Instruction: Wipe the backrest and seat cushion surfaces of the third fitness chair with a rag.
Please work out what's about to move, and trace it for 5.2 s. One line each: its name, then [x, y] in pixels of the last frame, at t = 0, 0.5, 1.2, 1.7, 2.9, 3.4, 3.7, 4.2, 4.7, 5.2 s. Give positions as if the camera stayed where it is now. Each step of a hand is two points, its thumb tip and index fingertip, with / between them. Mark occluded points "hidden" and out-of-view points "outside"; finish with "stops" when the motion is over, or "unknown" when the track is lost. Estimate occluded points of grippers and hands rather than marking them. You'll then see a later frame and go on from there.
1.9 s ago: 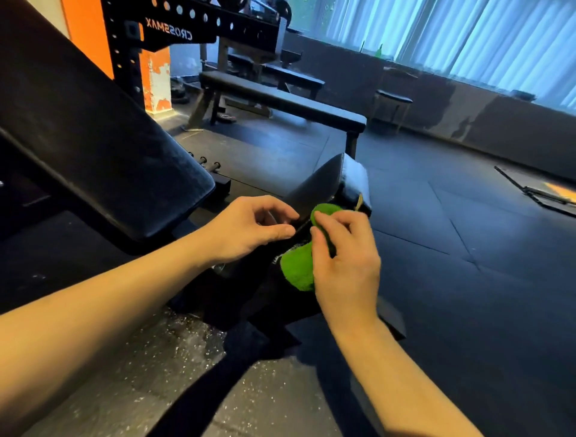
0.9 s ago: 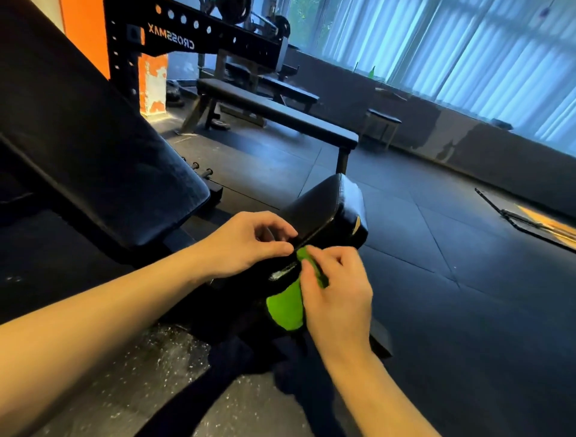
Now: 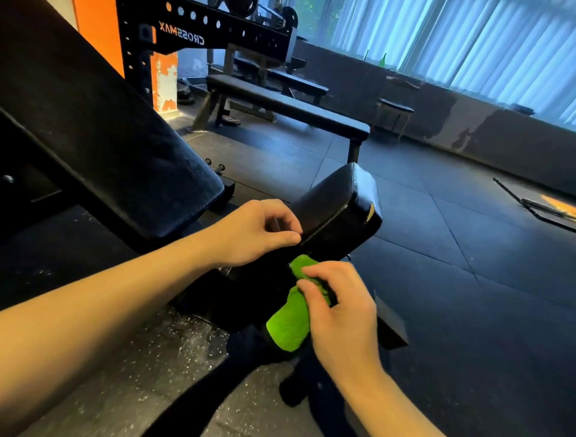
green cleaning rag: [296, 306] [300, 284] [344, 247] [267, 303] [318, 250] [309, 262] [328, 241] [291, 272] [298, 268] [237, 324]
left hand: [298, 239]/[299, 234] [315, 251]/[316, 245] [309, 212]/[303, 219] [291, 244]/[291, 236] [293, 242]/[293, 234] [291, 242]/[293, 233] [291, 242]/[292, 233] [291, 243]/[293, 234] [292, 243]/[293, 233] [288, 245]/[291, 235]
right hand: [304, 280]/[302, 273] [322, 262]/[333, 258] [350, 246]/[361, 220] [272, 300]/[265, 284] [328, 248]/[326, 232] [315, 259]/[312, 247] [315, 253]/[327, 230] [288, 280]/[284, 264] [296, 271]/[293, 258] [231, 335]/[224, 324]

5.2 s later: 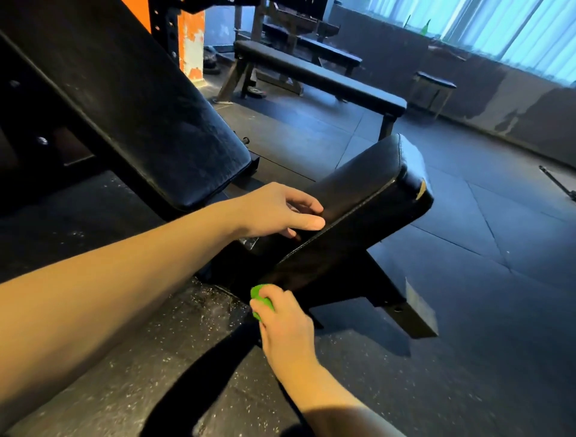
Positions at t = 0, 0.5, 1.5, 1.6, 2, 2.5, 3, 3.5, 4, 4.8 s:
green cleaning rag: [261, 300] [362, 225] [250, 289] [282, 275] [235, 305] [236, 291] hidden hidden outside outside
left hand: [321, 222]/[324, 211] [301, 229]/[299, 223] [269, 257]/[260, 255] [270, 257]/[259, 255] [266, 258]/[256, 256] [232, 255]/[234, 264] outside unknown
right hand: [255, 310]/[248, 299] [355, 232]/[357, 216] [253, 309]/[243, 287] [287, 291]/[280, 268] [239, 327]/[228, 310] [251, 302]/[233, 287] unknown

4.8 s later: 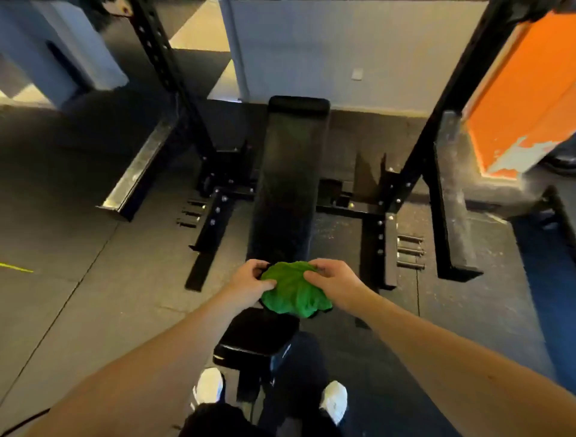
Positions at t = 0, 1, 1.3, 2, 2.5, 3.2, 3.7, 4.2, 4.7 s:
green cleaning rag: [294, 288] [322, 391] [329, 377] [277, 355] [269, 360] [282, 357] [283, 354] [285, 347] [286, 345]
left hand: [277, 286]/[269, 268] [308, 391]/[304, 383] [318, 377]/[311, 376] [265, 377]/[261, 373] [268, 376]/[259, 372] [275, 373]/[262, 369] [274, 368]/[261, 366] [275, 366]/[260, 367] [276, 363]/[261, 368]
right hand: [304, 275]/[302, 275] [327, 395]/[311, 361] [336, 385]/[319, 355] [276, 357]/[265, 344] [272, 367]/[262, 362] [286, 356]/[282, 359] [284, 353]/[281, 356] [285, 348]/[283, 349] [288, 346]/[286, 347]

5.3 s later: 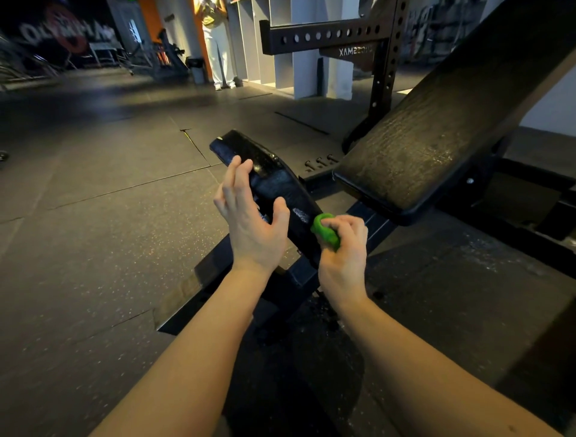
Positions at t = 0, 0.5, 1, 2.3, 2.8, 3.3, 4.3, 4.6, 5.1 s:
green cleaning rag: [325, 231] [313, 225] [321, 217] [326, 241] [324, 228] [311, 217] [323, 242] [295, 208] [305, 235]
left hand: [278, 198]/[249, 164] [277, 199]/[250, 163] [276, 201]/[250, 164] [277, 202]/[252, 166] [276, 202]/[251, 164] [270, 203]/[250, 164] stops
right hand: [327, 245]/[322, 226] [310, 230]/[310, 217] [313, 221]/[316, 205] [322, 240]/[320, 231] [321, 228]/[315, 221] [310, 215]/[304, 207] [322, 242]/[317, 234] [294, 207]/[289, 202] [306, 236]/[302, 228]

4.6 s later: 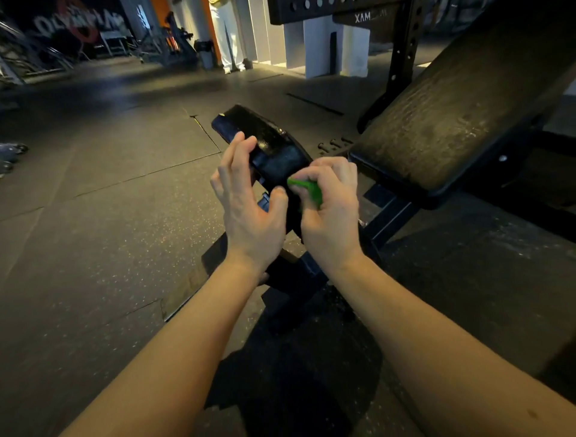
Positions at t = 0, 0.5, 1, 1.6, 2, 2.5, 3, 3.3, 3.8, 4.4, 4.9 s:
green cleaning rag: [307, 190] [318, 221] [332, 232] [314, 188] [309, 192] [282, 154] [350, 239] [344, 213] [351, 226] [377, 257] [382, 268]
left hand: [275, 188]/[252, 142] [275, 189]/[254, 143] [276, 188]/[254, 143] [274, 188]/[253, 140] [273, 188]/[252, 141] [258, 184]/[255, 143] [299, 200]/[269, 152] [313, 217]/[305, 176] [323, 231]/[317, 191] [327, 229]/[319, 191] [328, 233]/[322, 197]
right hand: [305, 189]/[300, 184] [320, 222]/[315, 213] [333, 234]/[327, 224] [310, 184]/[305, 177] [306, 189]/[301, 181] [274, 147]/[276, 140] [350, 240]/[352, 235] [341, 219]/[348, 206] [349, 241]/[352, 225] [368, 254]/[369, 251] [381, 285]/[378, 269]

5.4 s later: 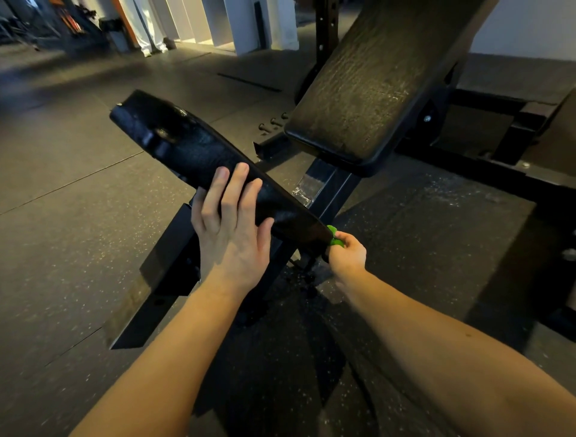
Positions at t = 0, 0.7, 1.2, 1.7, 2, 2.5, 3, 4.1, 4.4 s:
green cleaning rag: [335, 238] [314, 229] [310, 231] [239, 16] hidden hidden hidden hidden hidden
left hand: [264, 218]/[248, 179] [242, 198]/[225, 161] [226, 202]/[200, 156] [142, 40]/outside unknown
right hand: [331, 254]/[332, 233] [303, 237]/[308, 217] [305, 246]/[307, 228] [282, 35]/outside unknown

